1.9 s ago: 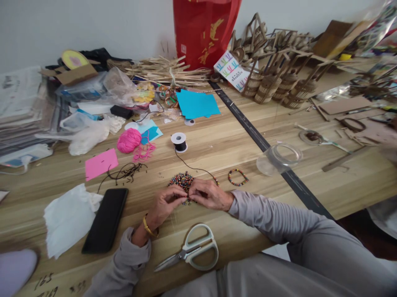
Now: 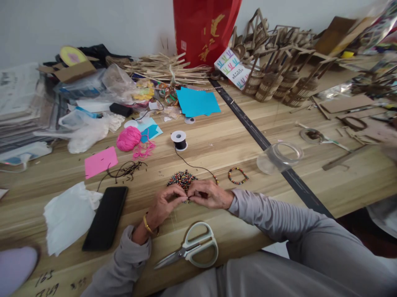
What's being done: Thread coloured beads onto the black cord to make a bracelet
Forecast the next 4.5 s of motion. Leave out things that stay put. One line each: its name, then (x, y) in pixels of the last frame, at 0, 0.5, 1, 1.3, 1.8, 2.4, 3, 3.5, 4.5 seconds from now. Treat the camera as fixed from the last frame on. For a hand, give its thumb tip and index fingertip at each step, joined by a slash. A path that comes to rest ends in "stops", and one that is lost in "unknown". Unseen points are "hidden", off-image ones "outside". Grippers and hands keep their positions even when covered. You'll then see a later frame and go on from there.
left hand: (187, 198)/(186, 201) (187, 198)/(186, 200) (185, 197)/(183, 198) (181, 197)/(180, 198) (181, 199)/(182, 201) (181, 198)/(182, 200) (180, 194)/(181, 195) (181, 196)/(182, 196) (186, 198)/(186, 198)

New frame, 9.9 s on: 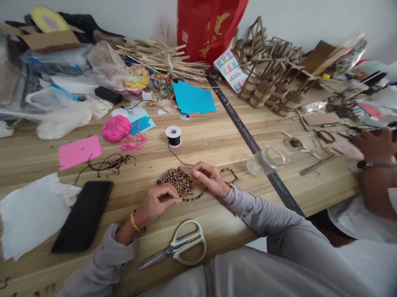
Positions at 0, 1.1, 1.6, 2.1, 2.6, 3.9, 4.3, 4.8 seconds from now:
white spool of black cord: (174, 136) (174, 136) (174, 136) (174, 136) (174, 136) (173, 132) (175, 132) (167, 129)
black cord strung with coloured beads: (198, 196) (203, 190) (203, 193) (210, 200) stops
left hand: (182, 200)/(179, 203) (180, 198)/(179, 203) (180, 198)/(178, 204) (186, 202)/(182, 207) (188, 206)/(184, 210) (182, 204)/(178, 207) stops
right hand: (194, 174)/(193, 177) (203, 172)/(208, 171) (210, 177)/(209, 178) (208, 182)/(207, 182) (197, 170)/(200, 164) (174, 136)/(167, 117) (174, 135)/(167, 122) (171, 134)/(166, 114)

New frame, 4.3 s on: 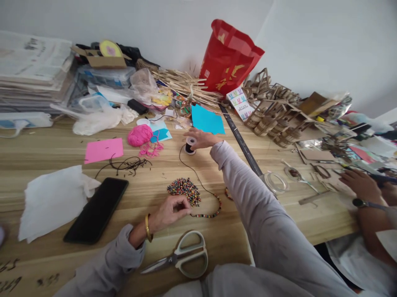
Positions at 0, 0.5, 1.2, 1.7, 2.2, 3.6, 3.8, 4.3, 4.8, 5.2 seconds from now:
black cord strung with coloured beads: (218, 212) (217, 212) (217, 212) (217, 212) (217, 213) (203, 189) (204, 189) (204, 205) (216, 200) (208, 206)
left hand: (192, 211)/(188, 214) (193, 211)/(188, 214) (193, 211)/(187, 214) (193, 211)/(187, 214) (193, 212)/(187, 214) (191, 207)/(188, 210) (191, 206)/(187, 209) (189, 200)/(185, 205) (191, 208)/(194, 209) (196, 216)/(197, 217)
right hand: (189, 148)/(185, 136) (187, 147)/(185, 129) (180, 142)/(181, 136) (180, 143)/(189, 139) (187, 140)/(179, 136) (190, 210)/(191, 208) (192, 208)/(192, 207) (198, 203)/(199, 203) (195, 225)/(196, 227) (196, 208)/(196, 210)

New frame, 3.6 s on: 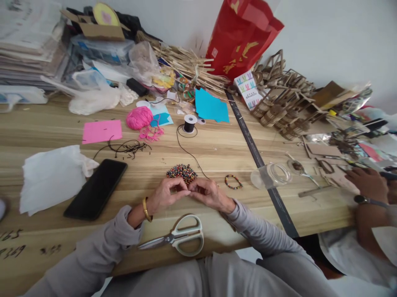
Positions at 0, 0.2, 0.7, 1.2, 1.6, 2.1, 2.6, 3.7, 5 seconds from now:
black cord strung with coloured beads: (203, 175) (204, 175) (203, 191) (216, 186) (207, 191) (209, 198) (209, 198) (200, 215) (190, 208)
left hand: (190, 192)/(187, 194) (190, 191)/(186, 194) (188, 185)/(184, 190) (190, 193)/(193, 194) (195, 201)/(195, 202) (194, 197)/(190, 200) (194, 193)/(193, 197) (194, 194)/(191, 198) (196, 195)/(192, 198)
right hand: (189, 195)/(189, 193) (190, 193)/(191, 192) (197, 188)/(198, 189) (193, 209)/(194, 210) (195, 192)/(195, 195) (210, 177)/(213, 176) (214, 180)/(214, 181) (201, 219)/(202, 219) (195, 193)/(196, 195)

